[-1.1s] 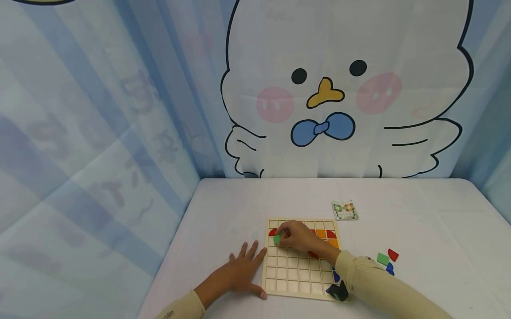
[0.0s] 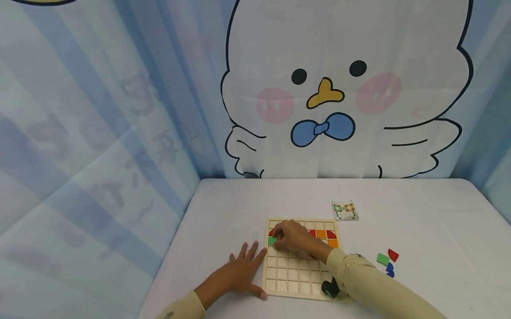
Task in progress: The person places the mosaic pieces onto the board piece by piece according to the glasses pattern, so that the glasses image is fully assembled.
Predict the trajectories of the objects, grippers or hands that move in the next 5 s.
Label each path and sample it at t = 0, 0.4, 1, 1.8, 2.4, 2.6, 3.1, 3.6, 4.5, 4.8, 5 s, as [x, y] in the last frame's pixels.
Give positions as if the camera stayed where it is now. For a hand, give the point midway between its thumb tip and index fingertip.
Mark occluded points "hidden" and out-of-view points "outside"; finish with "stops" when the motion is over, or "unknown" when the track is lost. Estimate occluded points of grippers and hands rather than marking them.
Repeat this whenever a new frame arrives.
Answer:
red quarter-circle tile: [393, 255] [393, 255] [393, 255] [393, 255] [393, 255] [392, 253] [393, 254] [388, 249] [326, 236] [307, 238] [298, 241]
right hand: [275, 241] [274, 241] [286, 240] [362, 238] [388, 251] [389, 253] [389, 255] [381, 250] [323, 237] [306, 240] [296, 242]

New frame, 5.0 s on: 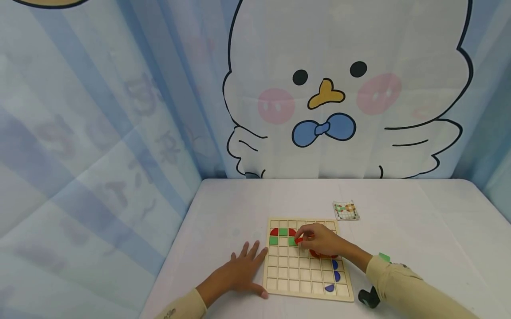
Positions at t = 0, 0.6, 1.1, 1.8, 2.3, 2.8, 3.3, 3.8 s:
red quarter-circle tile: [299, 240] [278, 247] [275, 250] stops
right hand: [298, 242] [277, 248] [276, 251] [276, 250] [277, 249] [283, 246] [329, 239] [371, 250]

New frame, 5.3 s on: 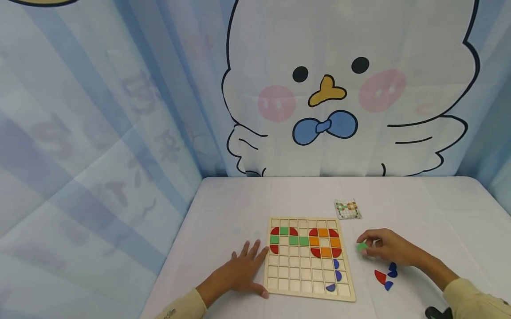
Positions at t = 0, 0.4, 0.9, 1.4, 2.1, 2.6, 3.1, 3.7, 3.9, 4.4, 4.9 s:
green square tile: [363, 246] [338, 242] [317, 242] [300, 247] [284, 250] stops
right hand: [358, 247] [337, 242] [317, 242] [300, 246] [286, 250] [285, 250] [285, 250] [285, 251] [288, 249] [324, 242] [363, 258]

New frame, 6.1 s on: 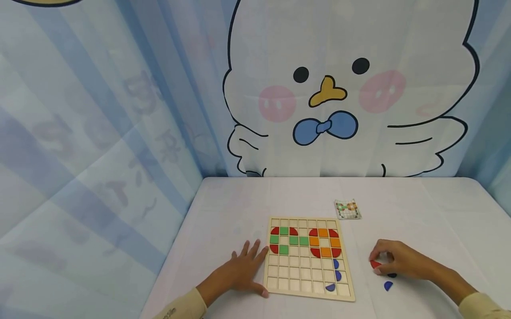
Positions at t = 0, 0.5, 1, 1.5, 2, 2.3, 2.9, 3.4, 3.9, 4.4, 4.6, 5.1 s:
red quarter-circle tile: [375, 264] [367, 258] [344, 247] [320, 246] [300, 250] [296, 250] stops
right hand: [370, 265] [363, 261] [340, 250] [317, 246] [299, 247] [295, 249] [293, 249] [295, 249] [294, 248] [295, 248] [306, 244] [358, 246]

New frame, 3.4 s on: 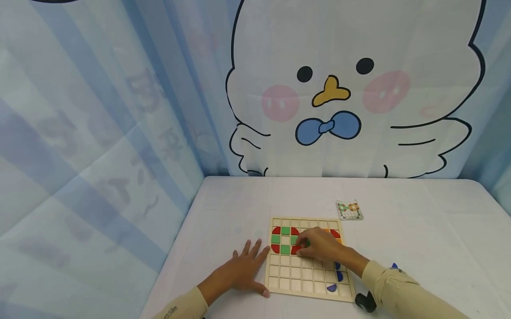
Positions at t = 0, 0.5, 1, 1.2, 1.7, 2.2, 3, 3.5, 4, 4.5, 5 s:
blue semicircle tile: [394, 266] [394, 266] [394, 266] [394, 266] [394, 266] [394, 266] [392, 264] [391, 262] [391, 259] [384, 257] [361, 252]
right hand: [297, 248] [296, 248] [296, 248] [307, 244] [360, 247] [391, 265] [389, 264] [388, 263] [386, 261] [377, 258] [354, 253]

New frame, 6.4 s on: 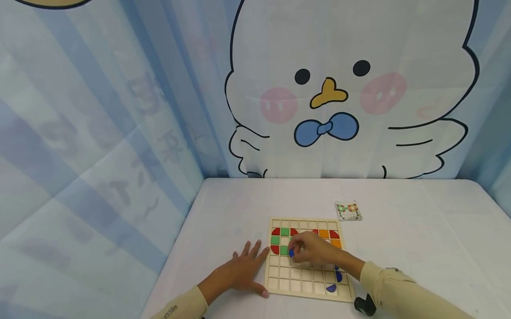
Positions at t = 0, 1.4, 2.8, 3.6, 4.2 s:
blue semicircle tile: [291, 253] [276, 259] stops
right hand: [292, 255] [275, 260] [337, 250] [388, 272] [390, 275]

